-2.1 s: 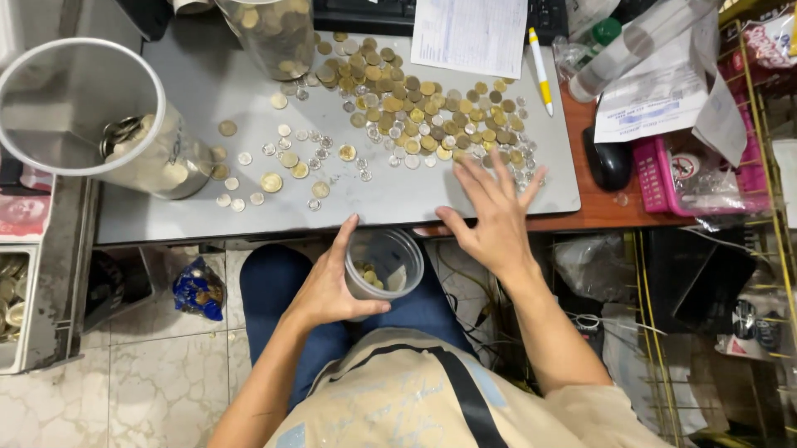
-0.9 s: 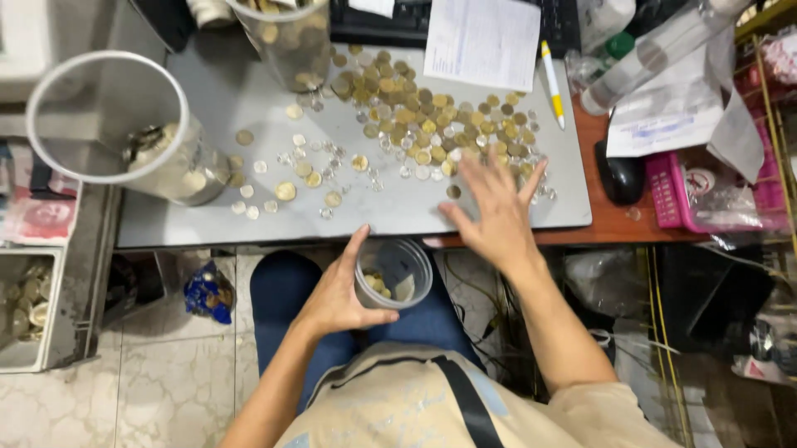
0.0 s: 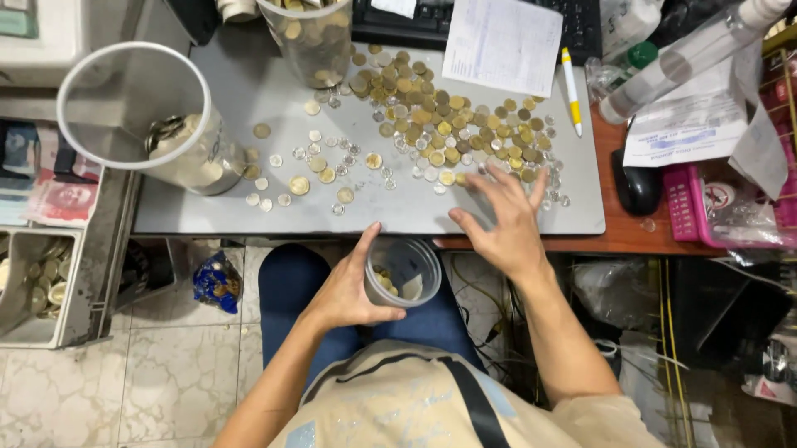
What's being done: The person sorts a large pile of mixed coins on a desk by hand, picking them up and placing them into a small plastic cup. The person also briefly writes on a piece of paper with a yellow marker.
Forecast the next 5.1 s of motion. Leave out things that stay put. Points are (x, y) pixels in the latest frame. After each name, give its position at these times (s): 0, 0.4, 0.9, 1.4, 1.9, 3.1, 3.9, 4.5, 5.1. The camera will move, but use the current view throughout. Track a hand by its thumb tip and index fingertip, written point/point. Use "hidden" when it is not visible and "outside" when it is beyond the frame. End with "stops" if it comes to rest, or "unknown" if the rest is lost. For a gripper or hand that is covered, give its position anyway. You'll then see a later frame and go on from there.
right hand: (445, 213)/(462, 179) (450, 230)/(456, 199) (448, 214)/(453, 178) (451, 257)/(437, 218) (460, 196)/(468, 167) (424, 268)/(417, 223) (434, 247)/(443, 202) (406, 271)/(410, 225) (440, 230)/(450, 205)

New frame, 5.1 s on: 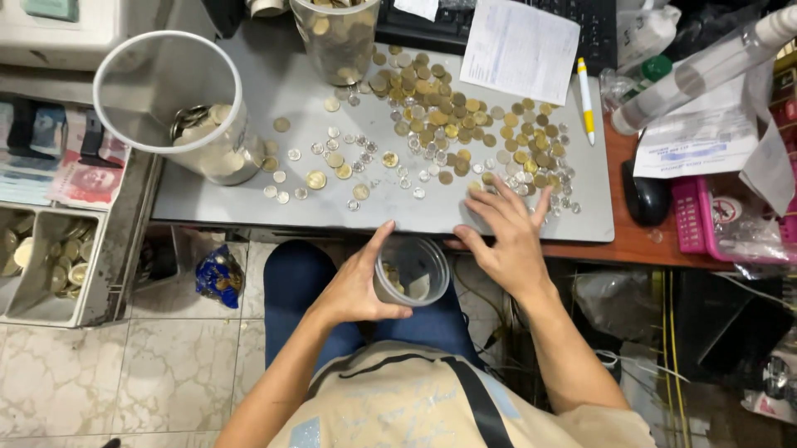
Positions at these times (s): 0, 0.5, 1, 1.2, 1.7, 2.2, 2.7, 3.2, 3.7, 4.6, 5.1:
right hand: (452, 229)/(463, 205) (437, 217)/(448, 179) (420, 234)/(431, 191) (423, 258)/(430, 231) (423, 275)/(432, 248) (442, 232)/(455, 196) (444, 236)/(461, 197) (485, 230)/(511, 198) (486, 241)/(510, 207) (491, 224)/(521, 181) (481, 255)/(498, 227)

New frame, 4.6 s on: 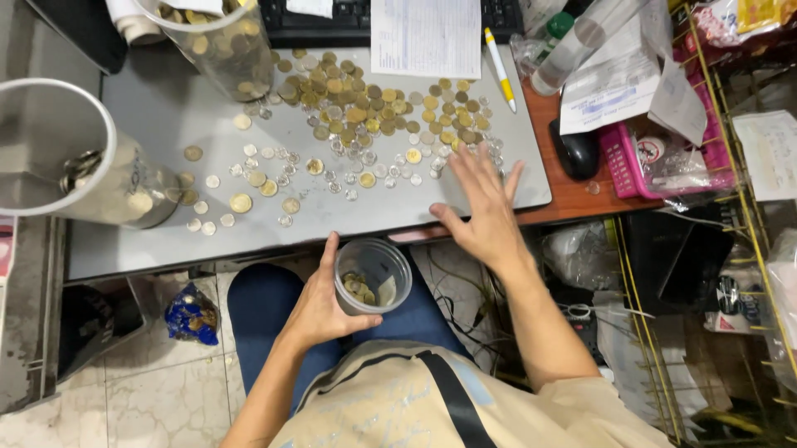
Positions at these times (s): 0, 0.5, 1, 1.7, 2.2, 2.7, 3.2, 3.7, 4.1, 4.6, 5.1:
small clear plastic cup: (371, 276) (372, 275) (373, 276) (373, 276) (373, 277) (374, 276) (374, 275) (374, 275) (379, 276) (65, 120) outside
small white paper slip: (196, 5) (196, 5) (196, 5) (196, 5) (196, 5) (196, 5) (196, 5) (196, 5) (196, 5) outside outside
left hand: (378, 323)/(331, 229) (380, 323)/(332, 229) (379, 323)/(331, 230) (378, 322)/(332, 229) (379, 323)/(332, 230) (380, 324)/(332, 229) (377, 322)/(333, 228) (376, 322)/(333, 230) (377, 330)/(333, 234) (105, 254)/outside outside
right hand: (426, 207)/(447, 158) (423, 239)/(436, 208) (442, 214)/(460, 186) (439, 210)/(450, 171) (431, 231)/(442, 190) (436, 213)/(449, 187) (427, 213)/(437, 180) (425, 229)/(440, 182) (381, 249)/(365, 224) (210, 10)/outside outside

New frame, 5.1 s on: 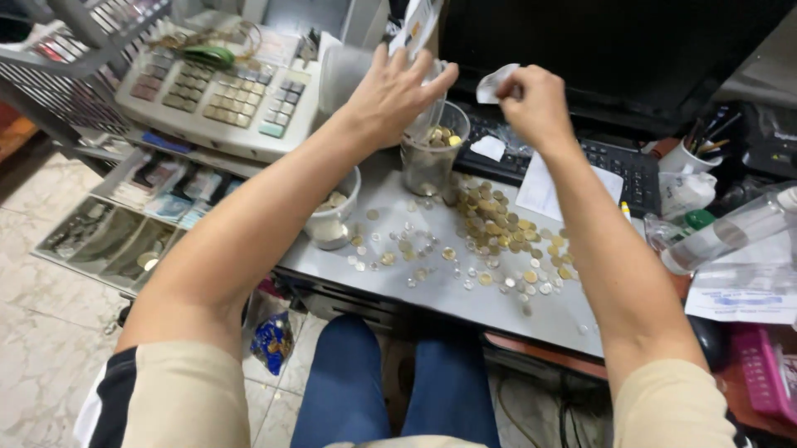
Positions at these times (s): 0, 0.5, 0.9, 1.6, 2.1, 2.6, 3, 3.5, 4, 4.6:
small clear plastic cup: (367, 85) (359, 88) (361, 108) (365, 152) (369, 187) stops
yellow and white marker: (625, 212) (625, 212) (625, 212) (632, 213) (549, 268) (524, 282) (523, 284) (528, 284) (529, 284) (533, 278)
small white paper slip: (496, 83) (540, 185) (506, 263) (499, 290) (507, 290) (491, 303) (489, 297) (486, 297) stops
left hand: (400, 109)/(453, 67) (388, 117)/(434, 78) unknown
right hand: (511, 101)/(496, 97) (552, 189)/(547, 179) (521, 279)/(512, 265) (619, 231)/(627, 236) (524, 265)/(527, 256) (492, 284)/(501, 281) (492, 284)/(498, 283) (494, 283)/(501, 282) (496, 281)/(501, 280) (505, 274)/(509, 273)

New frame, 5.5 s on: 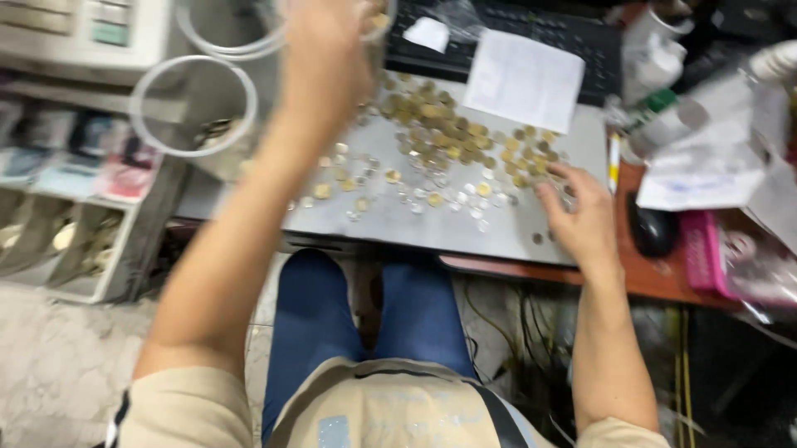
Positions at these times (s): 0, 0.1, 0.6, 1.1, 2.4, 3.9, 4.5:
small clear plastic cup: (243, 31) (243, 31) (243, 31) (243, 31) (243, 31) (416, 287) (420, 286)
small white paper slip: (356, 49) (344, 21) stops
pile of mixed coins: (455, 139) (455, 139) (430, 151) (446, 163) (434, 160) stops
right hand: (543, 184)/(548, 163) (491, 175)/(502, 138) (392, 171)/(383, 135) (506, 208)/(505, 181) unknown

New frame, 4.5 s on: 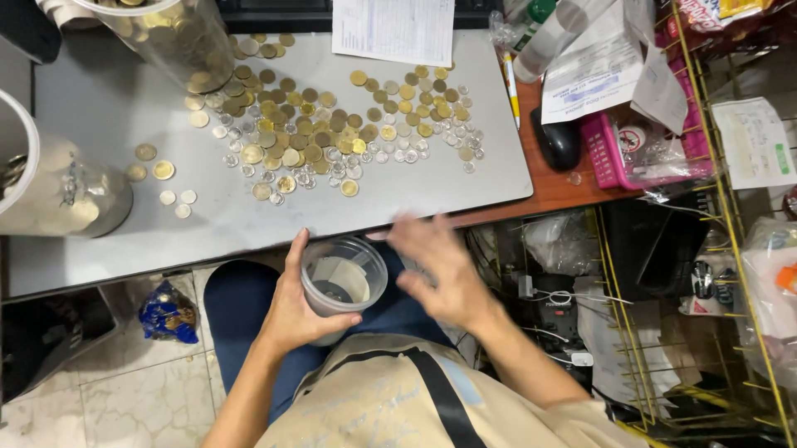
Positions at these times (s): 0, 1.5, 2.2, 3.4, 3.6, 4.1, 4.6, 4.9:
right hand: (401, 264)/(404, 219) (426, 233)/(433, 199) (388, 240)/(385, 200) (386, 244)/(383, 196) (396, 236)/(390, 189) (427, 188)/(438, 142) (388, 263)/(392, 206) (398, 254)/(396, 199)

